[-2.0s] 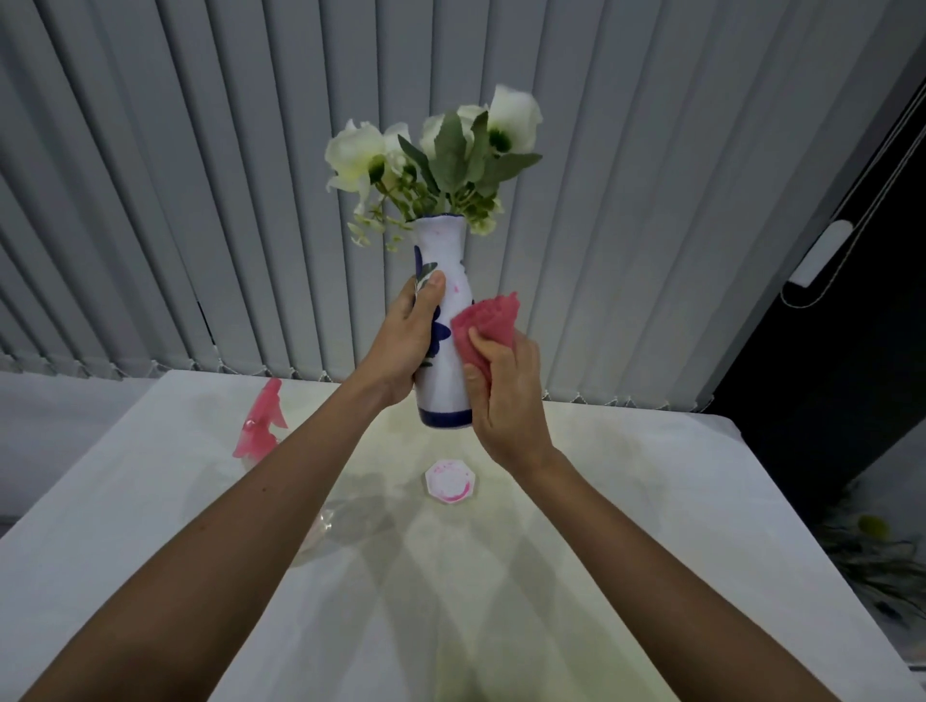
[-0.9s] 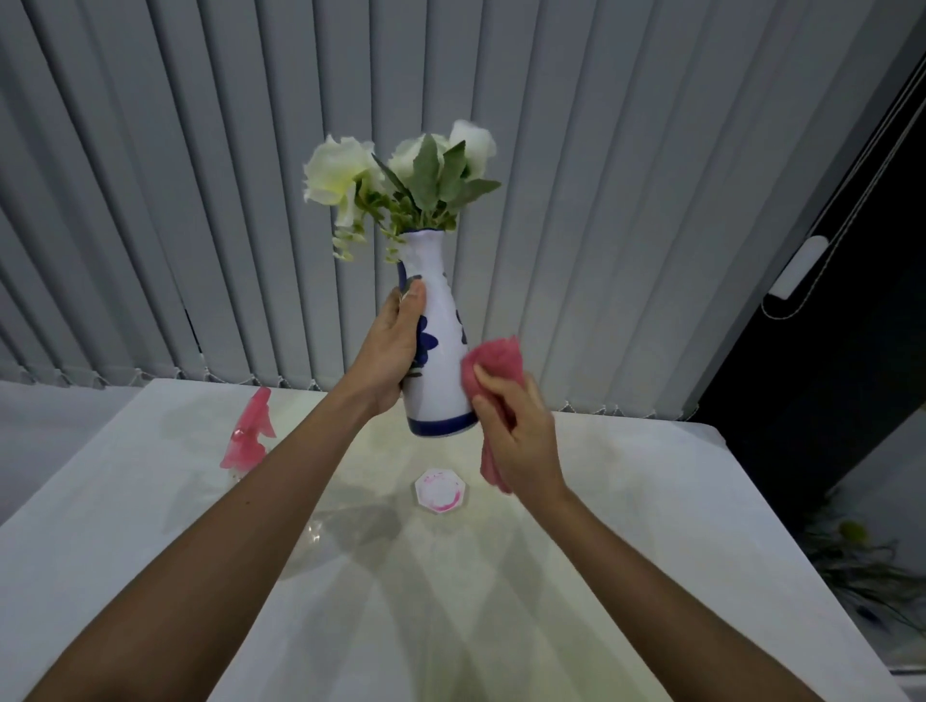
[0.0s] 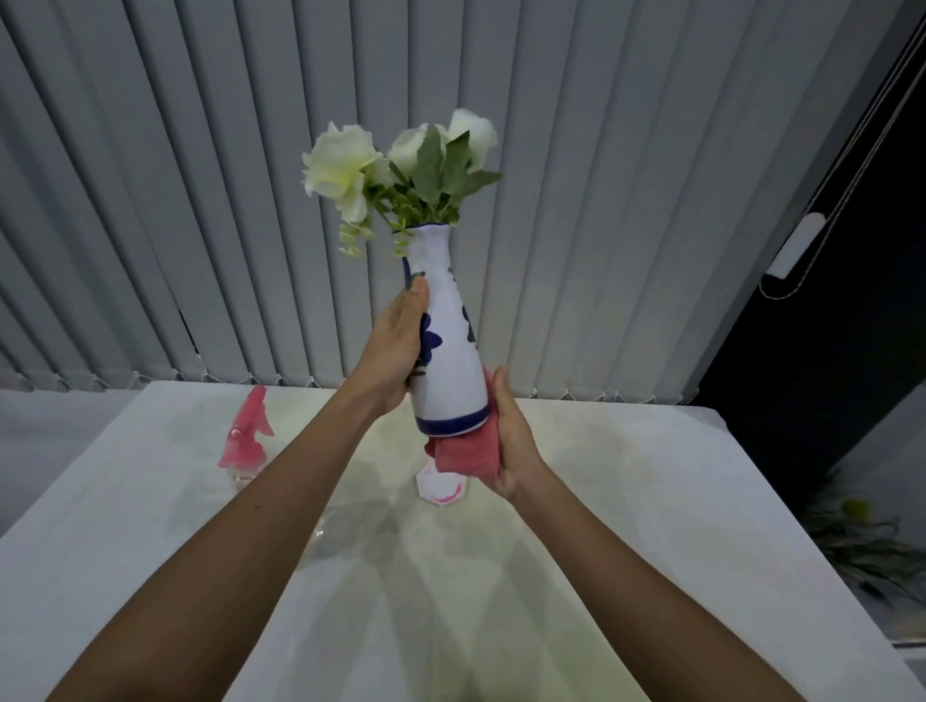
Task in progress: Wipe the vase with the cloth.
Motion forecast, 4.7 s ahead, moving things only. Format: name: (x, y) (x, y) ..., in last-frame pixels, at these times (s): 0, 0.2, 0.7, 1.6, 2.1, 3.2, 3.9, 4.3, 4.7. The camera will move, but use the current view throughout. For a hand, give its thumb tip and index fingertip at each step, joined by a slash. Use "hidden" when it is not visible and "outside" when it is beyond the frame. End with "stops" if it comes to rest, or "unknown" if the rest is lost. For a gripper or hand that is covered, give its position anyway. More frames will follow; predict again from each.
blue and white vase with flowers: (441, 331) (445, 327) (424, 316) (424, 332) (419, 331) (438, 342) (427, 307) (429, 303) (439, 312)
pink cloth: (472, 444) (467, 439) (483, 392) (468, 319) (469, 336) (475, 434) (476, 369) (483, 345) (488, 344)
left hand: (421, 279)/(449, 301) (424, 274)/(426, 292) (419, 281)/(418, 281) (414, 289)/(440, 295) (408, 292)/(427, 292) (421, 299)/(425, 313) (463, 307)/(400, 275) (435, 294)/(412, 265) (437, 299)/(427, 270)
right hand: (485, 363)/(447, 375) (464, 373)/(479, 358) (480, 337)/(479, 338) (457, 338)/(446, 301) (455, 360)/(448, 321) (443, 397)/(464, 360) (426, 380)/(475, 321) (476, 330)/(472, 311) (485, 318)/(475, 290)

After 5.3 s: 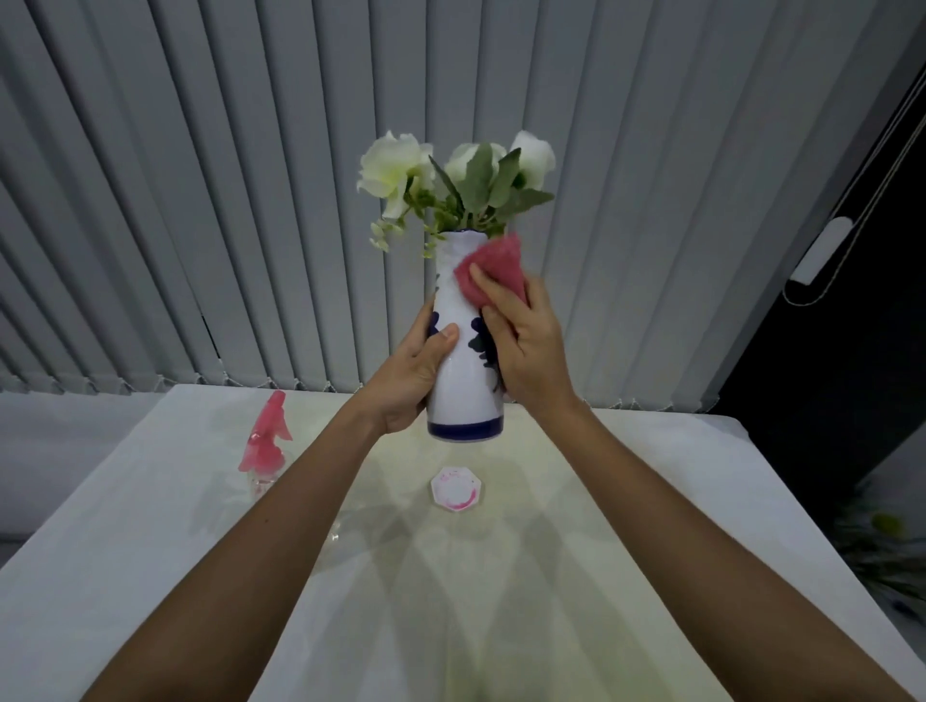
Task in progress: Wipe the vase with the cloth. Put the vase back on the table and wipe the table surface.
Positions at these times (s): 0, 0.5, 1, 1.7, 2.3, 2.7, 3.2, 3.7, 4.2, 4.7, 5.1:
blue and white vase with flowers: (464, 337) (458, 320) (439, 316) (430, 313) (429, 320) (459, 340) (448, 362) (462, 435) (462, 451) stops
pink cloth: (492, 274) (501, 294) (507, 355) (482, 380) (483, 363) (496, 285) (515, 425) (559, 500) (543, 496) (541, 504) (544, 511)
left hand: (459, 323)/(460, 292) (466, 309)/(446, 282) (458, 297)/(426, 291) (444, 292)/(404, 282) (438, 300)/(413, 288) (463, 330)/(457, 305) (459, 353)/(442, 322) (482, 427)/(445, 386) (479, 448)/(445, 415) (484, 457)/(457, 417) (486, 462)/(454, 423)
right hand: (489, 304)/(478, 269) (498, 312)/(488, 279) (502, 373)/(492, 338) (486, 400)/(460, 381) (486, 381)/(458, 372) (485, 289)/(473, 264) (501, 419)/(488, 393) (548, 494)/(540, 483) (534, 507)/(541, 484) (532, 521)/(543, 487) (536, 543)/(550, 494)

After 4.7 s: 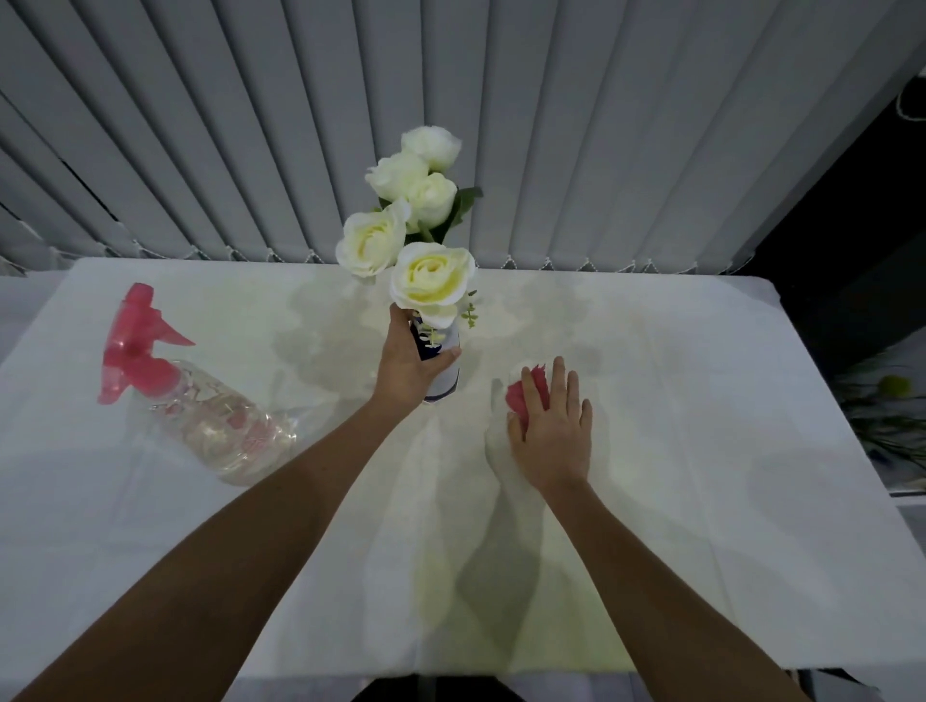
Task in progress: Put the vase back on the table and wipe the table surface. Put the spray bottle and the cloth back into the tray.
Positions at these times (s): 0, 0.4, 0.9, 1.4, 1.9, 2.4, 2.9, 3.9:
pink cloth: (528, 395) (531, 403) (499, 403) (501, 412) (503, 417) (765, 582) outside outside
clear spray bottle with pink trigger: (197, 405) (197, 405) (197, 405) (200, 395) (257, 400) (615, 447) outside outside
left hand: (459, 348)/(424, 299) (461, 355)/(421, 306) (318, 405)/(309, 367) (221, 383)/(128, 363) (273, 411)/(214, 379) (665, 492)/(633, 415) outside outside
right hand: (517, 415)/(531, 376) (520, 437)/(539, 384) (491, 434)/(507, 380) (481, 443)/(508, 392) (509, 450)/(515, 404) (790, 584)/(799, 563) outside outside

